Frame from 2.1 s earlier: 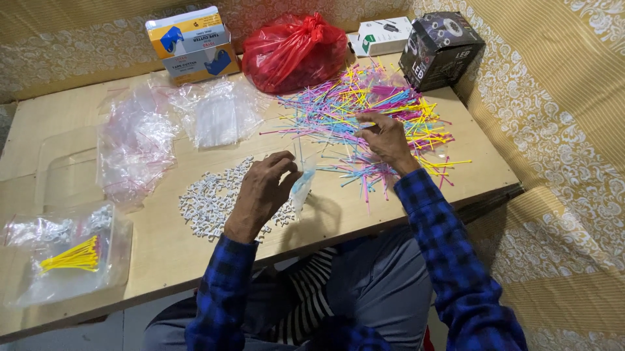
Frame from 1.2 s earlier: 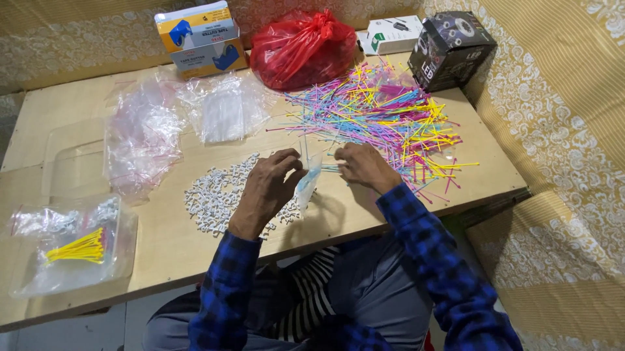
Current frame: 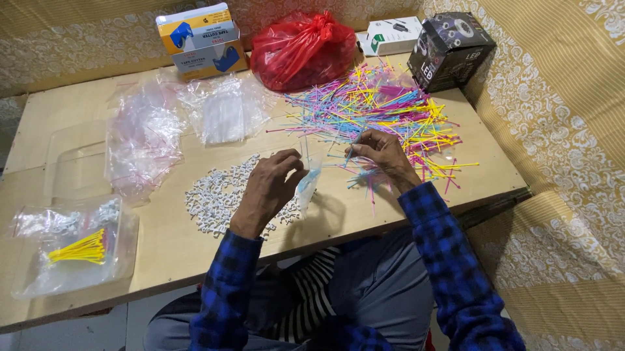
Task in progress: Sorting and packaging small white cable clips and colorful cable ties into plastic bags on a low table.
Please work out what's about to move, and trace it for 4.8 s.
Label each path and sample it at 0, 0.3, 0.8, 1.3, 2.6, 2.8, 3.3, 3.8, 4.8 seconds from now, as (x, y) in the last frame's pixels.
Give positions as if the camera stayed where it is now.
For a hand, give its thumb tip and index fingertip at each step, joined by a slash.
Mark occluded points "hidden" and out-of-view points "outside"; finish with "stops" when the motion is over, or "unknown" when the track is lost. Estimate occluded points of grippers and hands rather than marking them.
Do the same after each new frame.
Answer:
light blue cable tie: (352, 151) (348, 129) (314, 154) (309, 154) hidden hidden hidden hidden hidden
light blue cable tie: hidden hidden hidden hidden hidden hidden (340, 138) (340, 118) (354, 121)
right hand: (351, 147)/(353, 145) (339, 138)/(341, 131) (327, 144)/(323, 140) (335, 149)/(339, 146) (329, 165)/(330, 165) (332, 163)/(330, 159) (347, 137)/(345, 128) (326, 126)/(326, 119) (352, 121)/(352, 113)

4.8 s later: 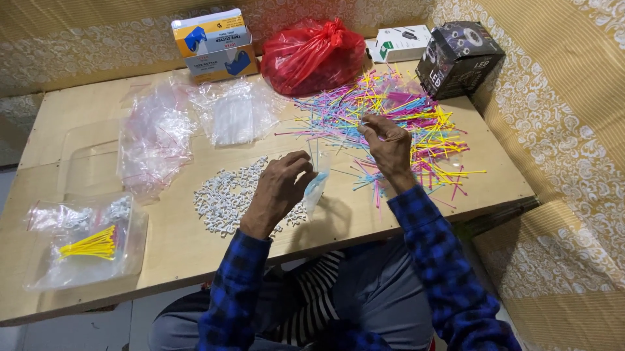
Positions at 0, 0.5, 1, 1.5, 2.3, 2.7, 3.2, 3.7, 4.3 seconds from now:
light blue cable tie: (362, 127) (359, 119) (319, 156) hidden hidden hidden hidden hidden hidden
light blue cable tie: hidden hidden hidden hidden hidden hidden (345, 172) (330, 169) (342, 170)
right hand: (360, 126)/(360, 119) (352, 124)/(351, 120) (331, 156)/(330, 144) (371, 172)/(369, 172) (373, 161)/(365, 154) (364, 159)/(363, 162) (352, 169)/(353, 164) (344, 169)/(342, 163) (359, 156)/(353, 150)

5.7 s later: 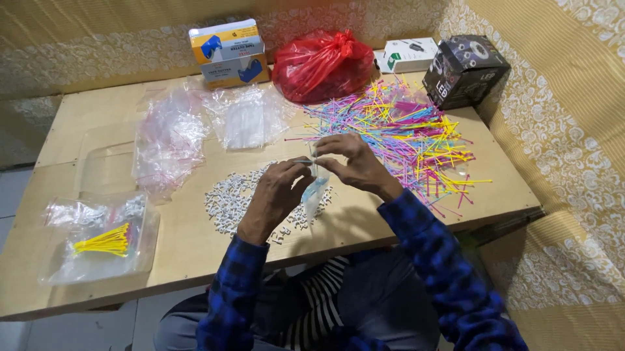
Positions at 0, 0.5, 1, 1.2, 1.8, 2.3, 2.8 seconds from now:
small clear plastic bag of blue cable ties: (314, 191) (310, 192) (305, 196) (303, 201) (300, 198) (297, 198) (284, 214)
left hand: (312, 178)/(308, 180) (310, 179)/(307, 181) (306, 177)/(304, 178) (309, 175)/(305, 178) (299, 185)/(295, 188) (291, 184)/(288, 186) (287, 188)/(284, 187)
right hand: (320, 160)/(314, 154) (317, 153)/(308, 147) (302, 176)/(299, 160) (299, 175)/(297, 168) (305, 169)/(298, 165) (307, 170)/(299, 159) (300, 189)/(301, 182)

